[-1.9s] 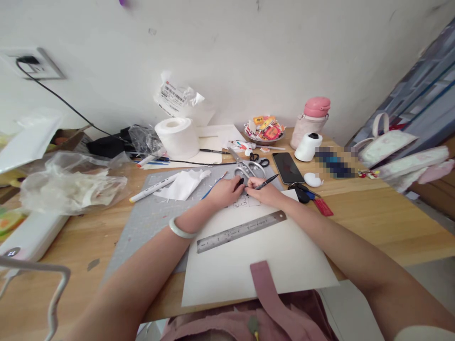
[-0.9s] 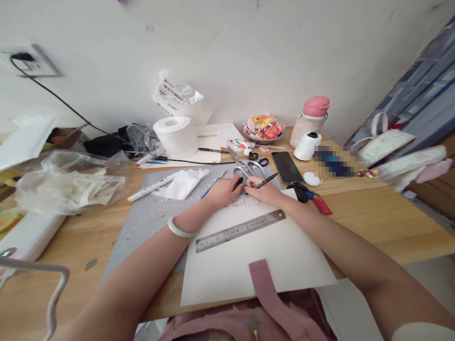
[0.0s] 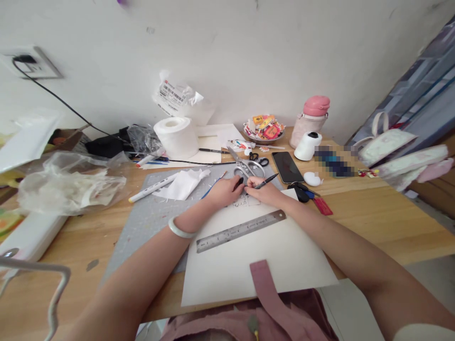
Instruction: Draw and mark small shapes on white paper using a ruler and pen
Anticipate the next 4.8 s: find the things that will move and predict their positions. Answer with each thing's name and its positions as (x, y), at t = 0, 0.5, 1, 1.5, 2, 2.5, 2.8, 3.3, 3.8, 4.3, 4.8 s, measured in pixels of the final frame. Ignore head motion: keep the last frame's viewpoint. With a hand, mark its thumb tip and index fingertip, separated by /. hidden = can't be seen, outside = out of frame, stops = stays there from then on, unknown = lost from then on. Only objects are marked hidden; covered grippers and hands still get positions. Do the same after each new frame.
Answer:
black pen: (264, 183) (264, 183) (263, 183) (263, 183) (262, 183) (264, 181) (267, 179) (267, 179) (266, 179) (279, 182) (277, 180)
black pen cap: (238, 183) (238, 183) (238, 183) (238, 183) (237, 183) (237, 182) (236, 180) (238, 180) (246, 187) stops
left hand: (243, 186)/(239, 187) (243, 186)/(239, 187) (242, 185)/(239, 187) (242, 185)/(238, 187) (242, 185)/(238, 188) (242, 185)/(238, 188) (242, 183)/(238, 187) (244, 183)/(244, 186) (248, 191)/(248, 191) (251, 193)/(252, 191) (252, 193)/(255, 193)
right hand: (247, 190)/(252, 191) (246, 190)/(252, 191) (246, 190)/(252, 191) (246, 189)/(252, 191) (245, 190)/(251, 191) (247, 188)/(252, 189) (248, 186)/(254, 188) (248, 186)/(253, 188) (250, 186)/(254, 186) (260, 185)/(264, 188) (258, 185)/(261, 189)

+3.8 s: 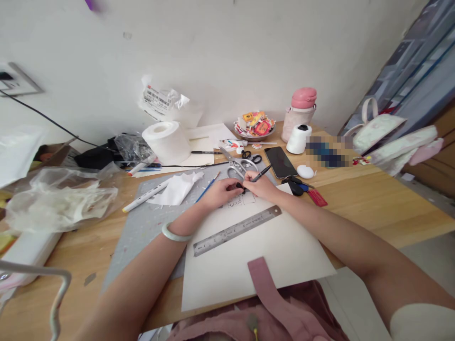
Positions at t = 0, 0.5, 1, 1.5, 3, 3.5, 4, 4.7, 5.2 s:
black pen: (259, 175) (271, 177) (269, 175) (269, 178) (267, 182) (262, 199) (260, 203) (272, 177) (271, 178)
right hand: (244, 184)/(248, 184) (253, 183)/(258, 185) (251, 183)/(255, 186) (251, 186)/(255, 186) (250, 189)/(255, 189) (249, 198)/(250, 199) (249, 199)/(249, 201) (254, 183)/(258, 184) (255, 185)/(258, 185)

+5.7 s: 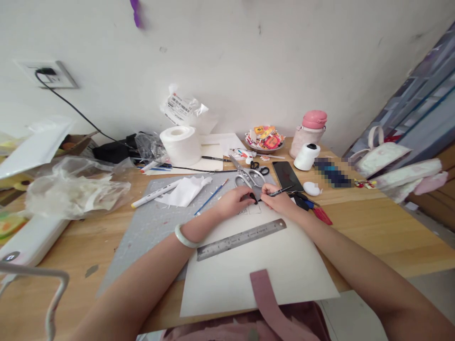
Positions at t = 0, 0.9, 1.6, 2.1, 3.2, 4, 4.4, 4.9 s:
black pen: (279, 191) (274, 208) (276, 202) (276, 201) (278, 193) stops
right hand: (263, 197)/(265, 197) (261, 207)/(261, 208) (262, 203)/(264, 203) (261, 201)/(264, 201) (262, 199)/(265, 199) stops

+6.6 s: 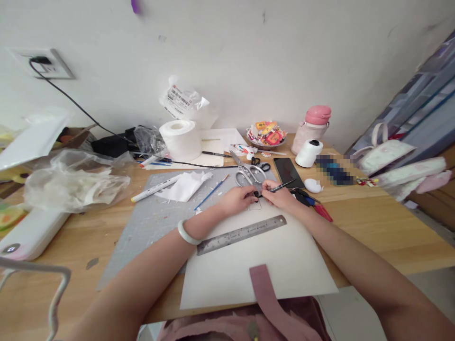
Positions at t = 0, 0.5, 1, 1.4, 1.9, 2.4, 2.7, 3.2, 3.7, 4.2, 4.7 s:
black pen: (280, 187) (281, 186) (279, 189) (279, 189) (279, 189) (279, 187) (279, 191) (278, 199) (278, 196) (278, 193) (277, 192)

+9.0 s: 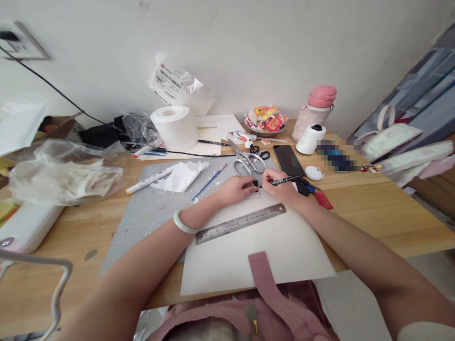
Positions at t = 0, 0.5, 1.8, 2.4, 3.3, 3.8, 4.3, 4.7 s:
black pen: (282, 180) (280, 186) (274, 200) (276, 191) (277, 181) (279, 176) stops
right hand: (265, 183)/(269, 184) (264, 188)/(269, 188) (264, 195)/(262, 198) (263, 192)/(265, 193) (261, 186)/(265, 185) stops

